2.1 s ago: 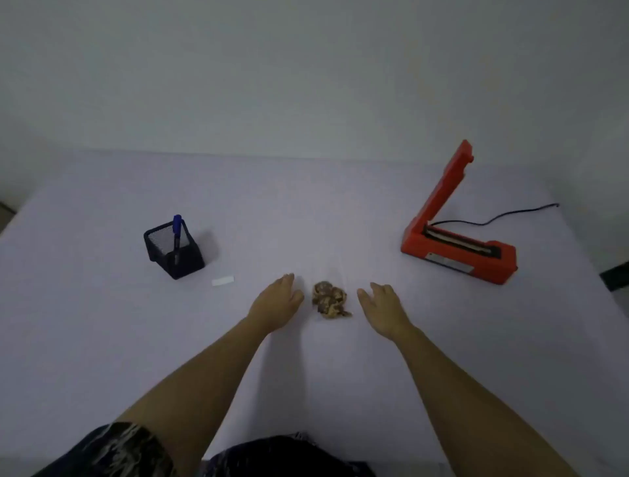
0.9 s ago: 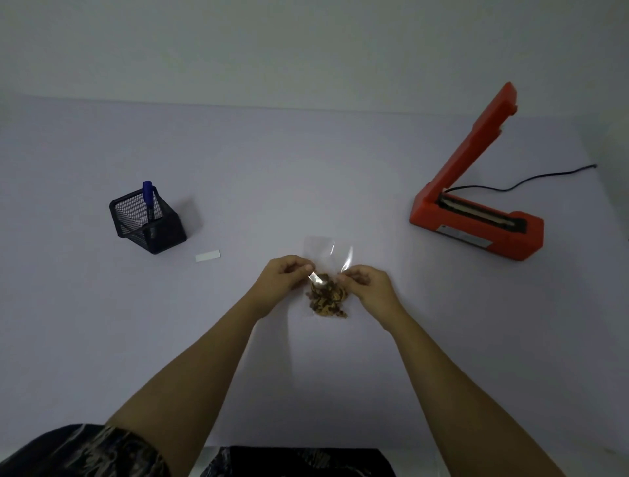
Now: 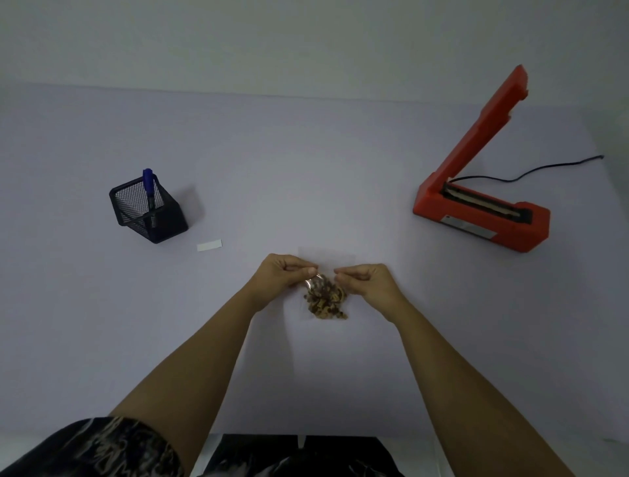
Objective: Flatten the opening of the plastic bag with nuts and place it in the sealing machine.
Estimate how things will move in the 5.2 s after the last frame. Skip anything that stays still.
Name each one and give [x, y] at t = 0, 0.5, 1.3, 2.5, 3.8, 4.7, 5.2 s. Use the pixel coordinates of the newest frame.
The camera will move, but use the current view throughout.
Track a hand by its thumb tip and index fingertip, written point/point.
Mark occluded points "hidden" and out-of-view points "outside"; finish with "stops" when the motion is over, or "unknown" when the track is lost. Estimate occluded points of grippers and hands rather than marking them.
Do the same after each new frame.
clear plastic bag of nuts: [325, 290] [325, 295] [321, 299] [322, 301] [331, 302] [459, 267] [469, 257]
left hand: [314, 271]/[317, 267] [312, 275]/[314, 269] [309, 280]/[315, 271] [309, 281]/[312, 263] [320, 272]/[324, 277] [450, 235]/[448, 251] [463, 223]/[463, 242]
right hand: [337, 279]/[334, 269] [341, 286]/[330, 284] [337, 289]/[327, 280] [337, 293]/[334, 263] [359, 277]/[371, 270] [495, 246]/[507, 243] [508, 236]/[519, 234]

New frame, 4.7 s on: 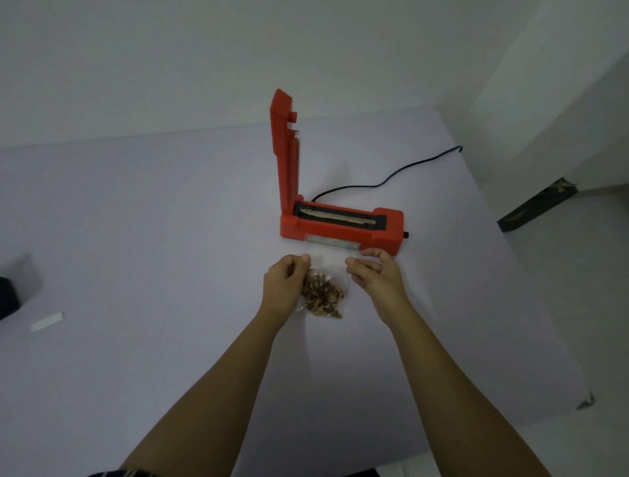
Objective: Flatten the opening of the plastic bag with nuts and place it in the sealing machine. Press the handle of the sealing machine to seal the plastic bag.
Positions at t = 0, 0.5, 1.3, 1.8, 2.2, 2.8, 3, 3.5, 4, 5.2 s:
clear plastic bag of nuts: [323, 287] [331, 275] [338, 260] stops
red heat sealer handle: [285, 152] [285, 152] [285, 152] [299, 162] [337, 196] [339, 211] stops
left hand: [305, 257]/[309, 273] [314, 243]/[319, 261] [318, 230]/[324, 245] [319, 229]/[324, 244] [319, 229]/[322, 246] [322, 226]/[323, 247] [321, 227]/[322, 249] [333, 243]/[327, 255] [330, 243]/[330, 251] [331, 242]/[332, 250]
right hand: [348, 260]/[360, 254] [358, 247]/[371, 243] [334, 65]/[321, 23] [299, 135]/[293, 118] [373, 178]/[372, 171] [384, 209]/[383, 193] stops

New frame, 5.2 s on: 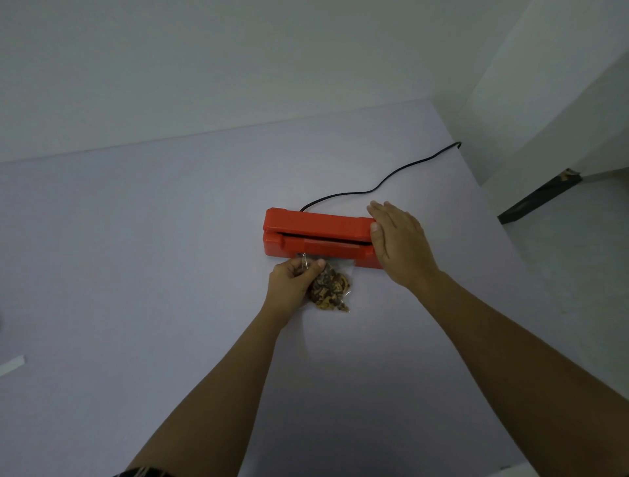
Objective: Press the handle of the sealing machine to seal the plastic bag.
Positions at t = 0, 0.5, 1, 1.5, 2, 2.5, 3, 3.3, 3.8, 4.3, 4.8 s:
clear plastic bag of nuts: [330, 282] [330, 282] [330, 281] [329, 281] [332, 279] [337, 277] [337, 278] [338, 279] [344, 266] [339, 285] [218, 347]
red heat sealer handle: [325, 225] [326, 224] [326, 197] [241, 172] stops
left hand: [320, 261]/[322, 269] [320, 261]/[322, 269] [321, 262]/[320, 272] [320, 262]/[321, 270] [311, 242]/[318, 253] [310, 240]/[311, 249] [317, 235]/[315, 248] [321, 237]/[316, 250] [334, 242]/[331, 250] [321, 244]/[322, 254] [197, 305]/[205, 313]
right hand: [375, 224]/[372, 206] [372, 226]/[371, 204] [347, 196]/[361, 131] [270, 134]/[285, 78] [358, 271]/[383, 202] [360, 262]/[381, 205] [360, 262]/[382, 203] [359, 262]/[382, 204] [359, 262]/[382, 204] [360, 264]/[387, 202] [257, 301]/[247, 304]

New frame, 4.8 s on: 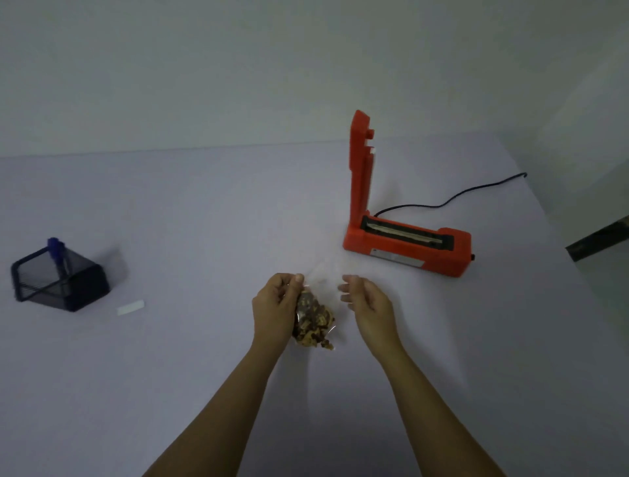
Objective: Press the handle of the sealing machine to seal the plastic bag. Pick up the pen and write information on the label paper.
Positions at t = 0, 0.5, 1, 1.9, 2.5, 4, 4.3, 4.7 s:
clear plastic bag of nuts: [316, 312] [242, 356] [247, 356] [240, 357] stops
blue marker pen: [61, 266] [61, 266] [61, 266] [61, 266] [36, 260] [148, 228] [144, 246] [153, 283]
small blue pen cap: hidden hidden hidden hidden hidden [72, 304] [72, 341] [60, 353]
left hand: [297, 276]/[301, 285] [229, 323]/[233, 335] [236, 321]/[225, 316] outside/[3, 286] [11, 279]/[39, 289] [59, 308]/[72, 332] [58, 346]/[66, 348] [57, 355]/[58, 355]
right hand: [349, 279]/[340, 281] [261, 328]/[262, 327] [259, 328]/[274, 317] [66, 237]/[78, 226] [18, 234]/[21, 228] [130, 215]/[105, 242] [116, 233]/[104, 270] [106, 279]/[105, 297]

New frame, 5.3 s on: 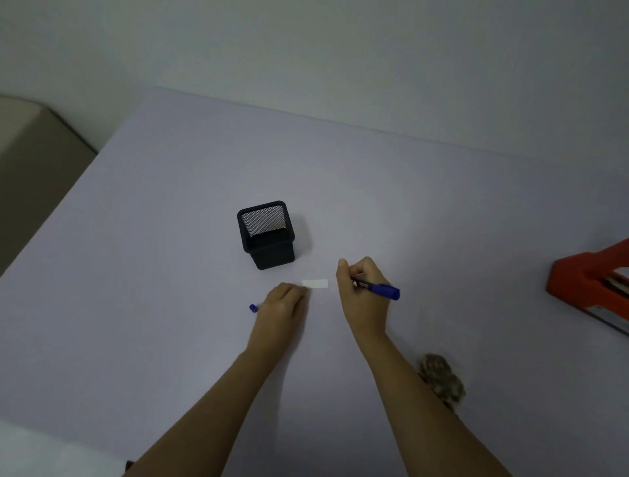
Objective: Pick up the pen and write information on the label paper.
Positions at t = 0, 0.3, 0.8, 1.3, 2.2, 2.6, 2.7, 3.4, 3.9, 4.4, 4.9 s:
blue marker pen: [368, 286] [355, 291] [349, 292] [348, 296] [349, 293] stops
left hand: [300, 302]/[301, 296] [307, 293]/[304, 285] [310, 292]/[311, 288] [312, 300]/[313, 287] [310, 294]/[308, 292] [307, 294]/[307, 289] stops
right hand: [342, 262]/[350, 282] [328, 266]/[336, 283] [326, 276]/[333, 288] [323, 275]/[330, 289] stops

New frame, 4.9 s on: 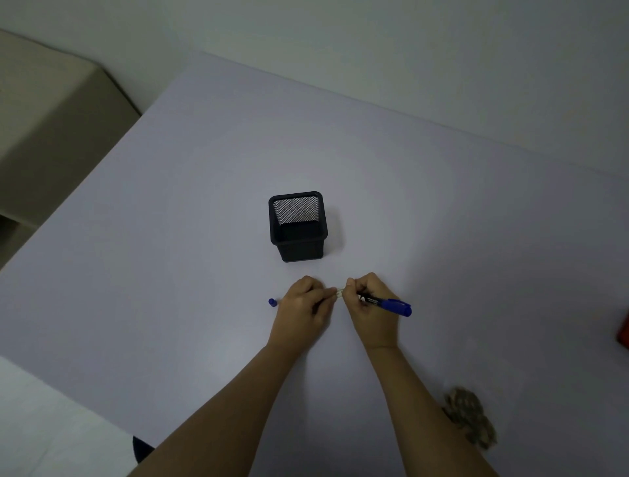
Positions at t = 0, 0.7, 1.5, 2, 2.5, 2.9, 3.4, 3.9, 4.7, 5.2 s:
blue marker pen: [377, 302] [380, 301] [377, 301] [378, 300] [377, 300] [376, 299] [374, 299] [373, 299] [373, 296] [396, 293]
right hand: [353, 280]/[356, 295] [354, 278]/[357, 294] [351, 279]/[354, 294] [348, 282]/[355, 297] [347, 282]/[353, 297] [348, 284]/[353, 298] [348, 284]/[354, 301] [349, 284]/[353, 299] [349, 281]/[355, 298] [364, 270]/[369, 286]

